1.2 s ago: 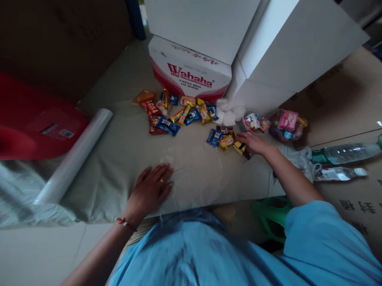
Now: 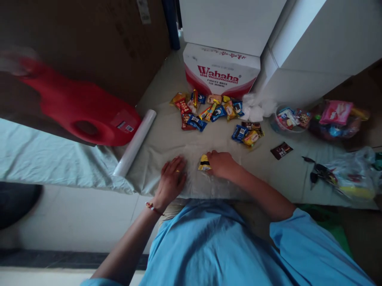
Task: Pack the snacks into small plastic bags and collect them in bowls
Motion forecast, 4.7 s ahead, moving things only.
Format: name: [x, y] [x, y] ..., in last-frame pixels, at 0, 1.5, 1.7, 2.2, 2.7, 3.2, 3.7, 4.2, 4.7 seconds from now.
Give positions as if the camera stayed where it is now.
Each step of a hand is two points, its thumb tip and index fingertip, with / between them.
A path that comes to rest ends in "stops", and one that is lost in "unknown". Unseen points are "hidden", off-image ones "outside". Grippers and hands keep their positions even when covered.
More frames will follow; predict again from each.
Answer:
yellow snack packet with dark stripe: [206, 163] [211, 166] [211, 166] [211, 166] [215, 166] [209, 166] [207, 167] [209, 168] [209, 162]
clear plastic wrapping sheet: [206, 171] [208, 173] [211, 165] [210, 163] [214, 161] [207, 163] [206, 166] [210, 168] [217, 165]
left hand: [184, 174]/[187, 162] [182, 182]/[185, 183] [183, 168]/[183, 171] [163, 163]/[164, 152] [208, 169]/[214, 161] [206, 171]/[210, 171] [193, 154]/[189, 154] [206, 164]/[207, 164] [213, 174]/[216, 162]
right hand: [207, 172]/[208, 158] [236, 195]/[230, 194] [240, 172]/[239, 177] [239, 155]/[240, 155] [214, 144]/[214, 143] [212, 169]/[204, 168] [211, 173]/[204, 173] [212, 177]/[206, 177] [230, 166]/[230, 165]

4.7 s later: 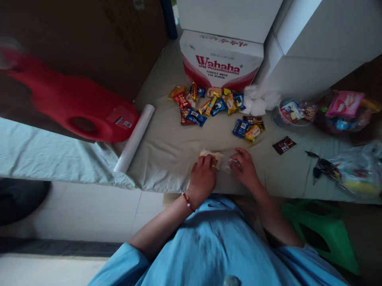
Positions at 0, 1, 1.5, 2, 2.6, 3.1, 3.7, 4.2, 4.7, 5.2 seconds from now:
yellow snack packet with dark stripe: [209, 158] [207, 158] [253, 125] [288, 100] [298, 101] stops
clear plastic wrapping sheet: [217, 160] [207, 158] [252, 126] [288, 100] [298, 101] stops
clear plastic wrapping sheet: hidden hidden hidden hidden [254, 103] [263, 109] [227, 167] [214, 164] [219, 163] [220, 172]
folded translucent plastic bag: hidden hidden hidden hidden [255, 100] [266, 107] [232, 168] [258, 137] [274, 100] [274, 100]
left hand: [213, 170]/[216, 158] [203, 163]/[203, 159] [176, 173]/[176, 168] [178, 174]/[180, 169] [178, 173]/[180, 170] [178, 173]/[180, 170] [224, 164]/[222, 166] [208, 163]/[204, 172] [215, 169]/[216, 170] [218, 170]/[216, 172]
right hand: [231, 162]/[230, 161] [209, 162]/[207, 153] unknown

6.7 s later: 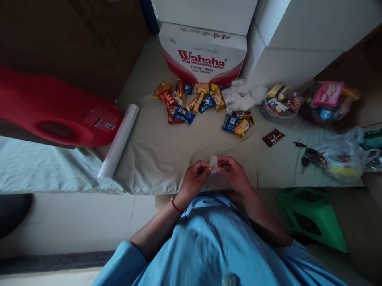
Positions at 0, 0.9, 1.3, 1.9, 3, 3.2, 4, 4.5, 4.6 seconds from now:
clear plastic wrapping sheet: [214, 164] [215, 161] [217, 156] [200, 149] [207, 154] [213, 167] [220, 166] [210, 171] [211, 170]
left hand: [212, 167]/[209, 169] [208, 167]/[209, 165] [190, 160]/[189, 157] [174, 154]/[168, 155] [211, 173]/[208, 180] [202, 164]/[198, 177] [205, 171]/[198, 162] [195, 153]/[199, 167] [198, 155]/[200, 169]
right hand: [218, 168]/[219, 162] [217, 166]/[220, 155] [239, 157]/[241, 156] [224, 166]/[225, 167] [213, 161]/[214, 159] [219, 159]/[221, 162] [225, 156]/[225, 159] [217, 165]/[217, 166] [213, 169]/[215, 161]

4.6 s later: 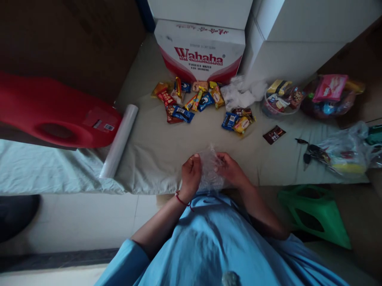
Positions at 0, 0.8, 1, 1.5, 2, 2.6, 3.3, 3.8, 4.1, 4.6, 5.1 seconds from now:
clear plastic wrapping sheet: [210, 169] [210, 165] [208, 164] [213, 164] [216, 168] [218, 165] [216, 165] [217, 165] [217, 164] [216, 165] [214, 169]
left hand: [197, 154]/[200, 168] [196, 150]/[196, 157] [194, 149]/[193, 154] [206, 161]/[204, 161] [215, 164]/[217, 166] [217, 165]/[216, 165] [213, 165]/[214, 169] [216, 165]/[215, 165] [216, 165]/[219, 165] [217, 164]/[219, 165] [212, 161]/[212, 163]
right hand: [213, 168]/[215, 160] [227, 153]/[223, 158] [230, 156]/[223, 161] [222, 161]/[221, 164] [220, 161]/[219, 164] [224, 159]/[223, 162] [221, 162]/[222, 165] [223, 163]/[224, 166] [221, 165]/[220, 168] [220, 167]/[219, 170] [222, 165]/[221, 168]

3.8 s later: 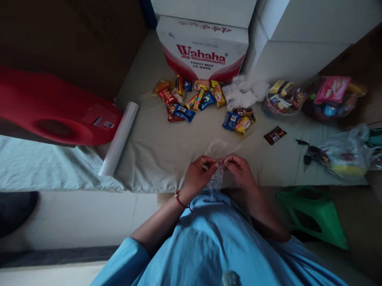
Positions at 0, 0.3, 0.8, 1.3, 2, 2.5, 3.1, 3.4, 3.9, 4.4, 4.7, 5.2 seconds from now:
clear plastic wrapping sheet: [218, 165] [217, 164] [217, 165] [215, 169] [217, 162] [217, 161] [213, 158] [209, 149] [207, 154] [204, 154] [203, 158] [209, 159]
left hand: [217, 164]/[216, 165] [217, 165]/[219, 165] [217, 164]/[220, 165] [213, 161]/[213, 163] [214, 163]/[214, 166] [202, 160]/[200, 156] [190, 140]/[193, 150] [180, 146]/[168, 134] [199, 156]/[205, 152] [171, 171]/[173, 177] [165, 158]/[171, 161] [199, 183]/[194, 155]
right hand: [224, 163]/[225, 166] [222, 165]/[221, 168] [221, 167]/[220, 170] [222, 164]/[222, 168] [222, 156]/[221, 156] [232, 150]/[230, 155] [236, 147]/[236, 151] [237, 138]/[237, 142] [216, 156]/[211, 142] [235, 158]/[235, 162] [236, 162]/[231, 166] [245, 163]/[243, 167]

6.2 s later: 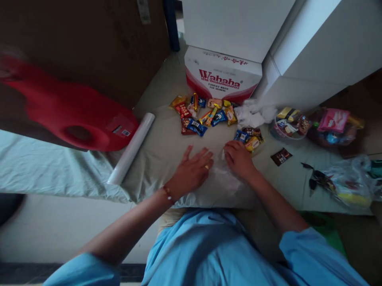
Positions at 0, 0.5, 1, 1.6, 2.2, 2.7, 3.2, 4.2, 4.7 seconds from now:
clear plastic wrapping sheet: [224, 171] [221, 170] [222, 171] [210, 170] [211, 171] [212, 172] [213, 173] [215, 173] [213, 170]
left hand: [204, 170]/[213, 164] [190, 167]/[194, 167] [196, 156]/[196, 161] [197, 178]/[206, 168] [201, 205]/[207, 172] [203, 183]/[206, 168] [201, 181]/[202, 163] [197, 177]/[195, 159] [197, 177]/[195, 159]
right hand: [226, 152]/[221, 150] [225, 159]/[220, 158] [222, 201]/[215, 191] [228, 200]/[220, 196] [223, 176]/[216, 164] [246, 203]/[240, 199] [233, 180]/[233, 182] [242, 171]/[242, 174] [238, 138]/[243, 132]

